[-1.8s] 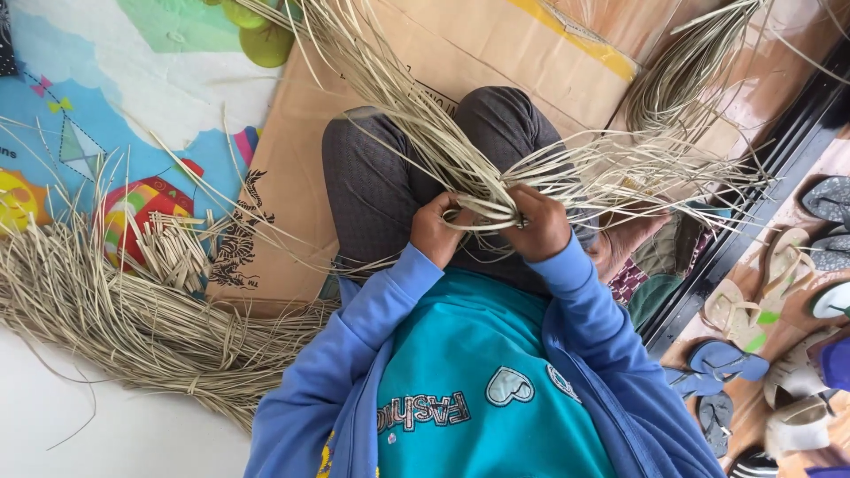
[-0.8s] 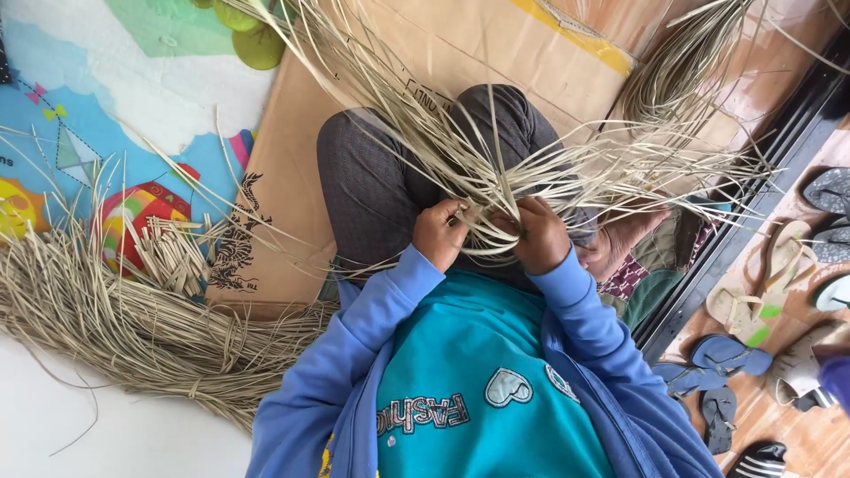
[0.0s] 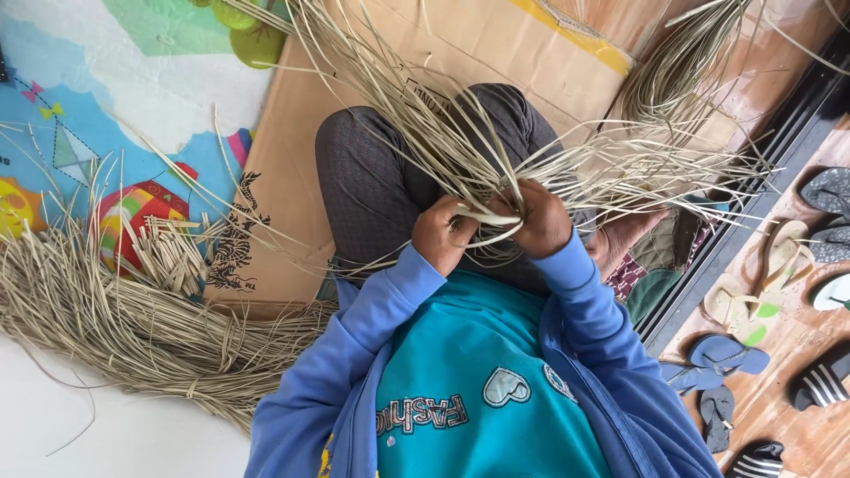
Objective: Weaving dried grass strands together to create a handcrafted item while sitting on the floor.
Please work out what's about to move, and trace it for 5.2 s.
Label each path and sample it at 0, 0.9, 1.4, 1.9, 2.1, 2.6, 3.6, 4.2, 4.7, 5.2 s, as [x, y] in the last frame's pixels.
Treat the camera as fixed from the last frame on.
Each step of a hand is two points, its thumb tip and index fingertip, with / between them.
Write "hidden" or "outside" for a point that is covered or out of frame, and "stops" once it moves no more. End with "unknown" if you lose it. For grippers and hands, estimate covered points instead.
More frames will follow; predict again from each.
woven grass piece with long loose strands: [489, 203] [476, 201] [477, 203] [478, 204] [477, 204] [484, 208] [477, 188] [491, 195] [488, 204] [488, 203]
left hand: [477, 214]/[477, 213] [481, 214]/[475, 211] [477, 217]/[476, 213] [479, 218]/[474, 215] [481, 214]/[479, 214] [477, 215]/[468, 221] [459, 198]/[460, 200] [473, 205]/[472, 210] [476, 209]/[474, 209] [479, 210]/[473, 211]
right hand: [488, 206]/[497, 206] [481, 204]/[481, 199] [478, 217]/[477, 205] [479, 215]/[476, 199] [475, 212]/[483, 200] [483, 227]/[497, 218] [533, 273]/[529, 263] [494, 210]/[506, 211] [486, 224]/[502, 227] [481, 226]/[498, 227]

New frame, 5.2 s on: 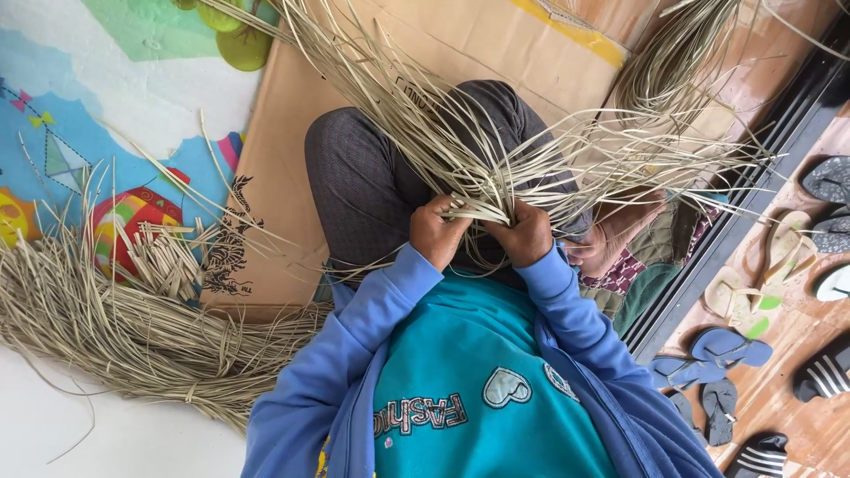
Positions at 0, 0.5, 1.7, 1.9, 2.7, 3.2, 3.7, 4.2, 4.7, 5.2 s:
right hand: [478, 223]/[495, 224] [497, 208]/[503, 209] [486, 204]/[496, 197] [490, 214]/[508, 207] [506, 185]/[512, 188] [516, 204]/[513, 193] [491, 197]/[508, 195] [493, 194]/[489, 187] [504, 220]/[525, 215] [518, 218]/[527, 225]

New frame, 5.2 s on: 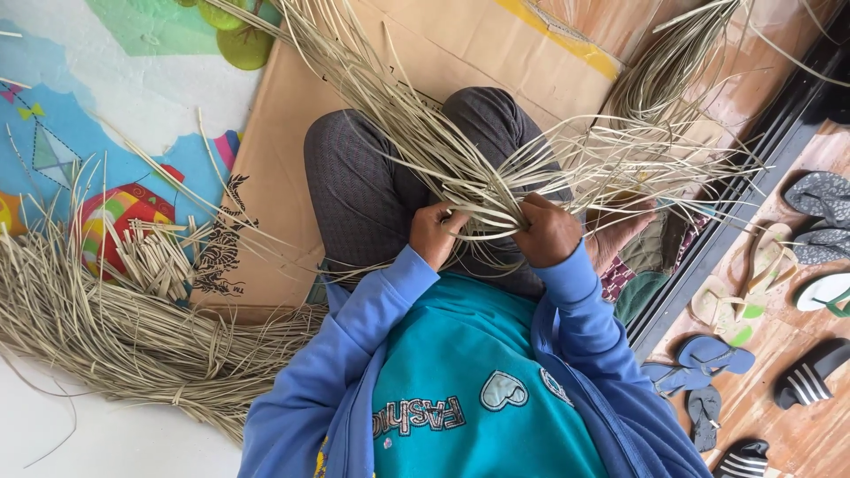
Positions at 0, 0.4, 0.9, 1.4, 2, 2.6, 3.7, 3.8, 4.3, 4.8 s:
woven grass piece with long loose strands: [486, 206] [487, 204] [486, 211] [477, 203] [484, 204] [482, 201] [491, 206] [492, 206] [488, 202] [469, 199]
left hand: [467, 209]/[471, 212] [477, 217]/[475, 217] [477, 214]/[468, 217] [477, 211]/[470, 211] [484, 211]/[464, 200] [481, 210]/[466, 217] [396, 127]/[395, 122] [327, 79]/[322, 80] [370, 166]/[364, 172] [462, 210]/[454, 201]
right hand: [517, 225]/[525, 231] [491, 222]/[507, 220] [488, 234]/[505, 236] [476, 208]/[500, 201] [497, 213]/[518, 207] [527, 255]/[513, 255] [497, 241]/[492, 212] [498, 242]/[493, 211] [497, 240]/[494, 209] [603, 239]/[594, 219]

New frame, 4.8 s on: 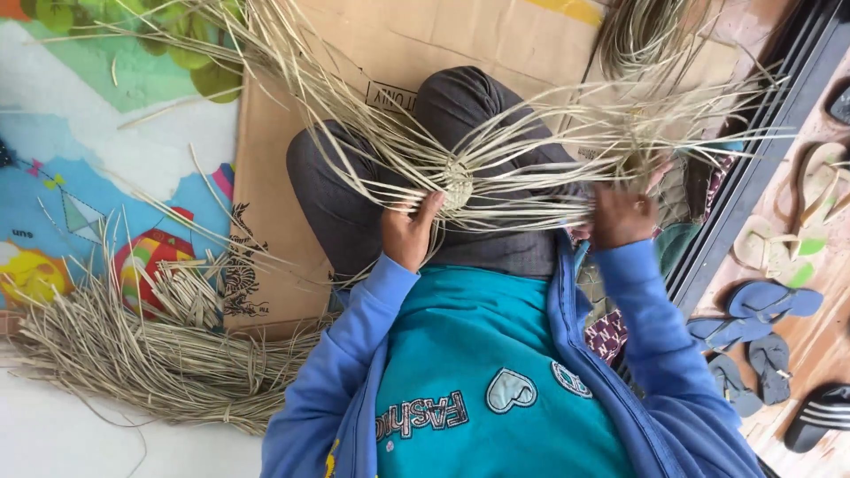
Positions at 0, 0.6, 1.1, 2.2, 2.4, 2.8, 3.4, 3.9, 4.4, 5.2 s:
woven grass piece with long loose strands: [454, 185] [474, 189] [465, 192] [461, 193] [465, 190] [467, 185] [458, 189] [451, 190] [450, 187] [459, 189]
left hand: [444, 198]/[437, 190] [454, 204]/[455, 205] [461, 201]/[455, 206] [437, 200]/[442, 196] [441, 199]/[446, 193] [463, 214]/[459, 201] [453, 197]/[448, 197] [443, 201]/[439, 199] [436, 196]/[438, 195] [453, 195]/[450, 198]
right hand: [607, 199]/[593, 180] [479, 235]/[480, 229] [471, 228]/[476, 222] [604, 189]/[593, 187] [482, 216]/[482, 214] [471, 205]/[473, 209] [542, 218]/[551, 213] [645, 234]/[655, 236] [747, 281]/[729, 281] [491, 213]/[491, 216]

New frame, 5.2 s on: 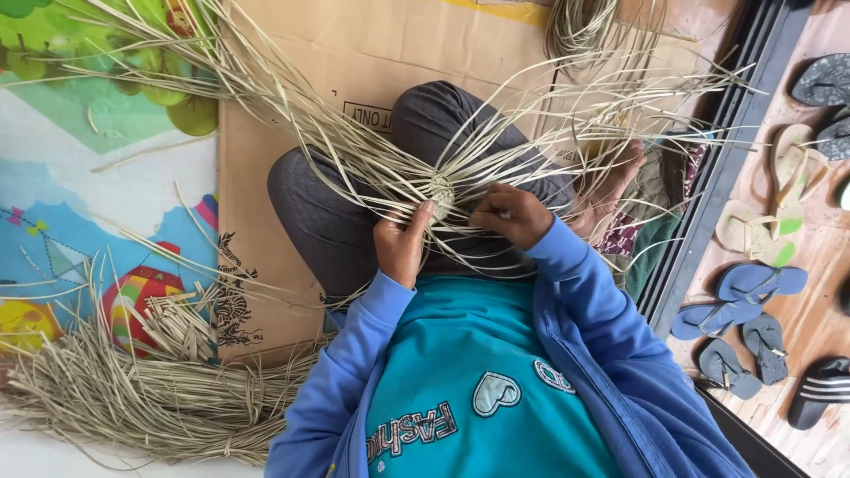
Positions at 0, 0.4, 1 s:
left hand: [435, 203]/[432, 205] [432, 204]/[428, 207] [452, 206]/[445, 200]
right hand: [474, 217]/[475, 220] [532, 233]/[534, 235] [489, 206]/[486, 200]

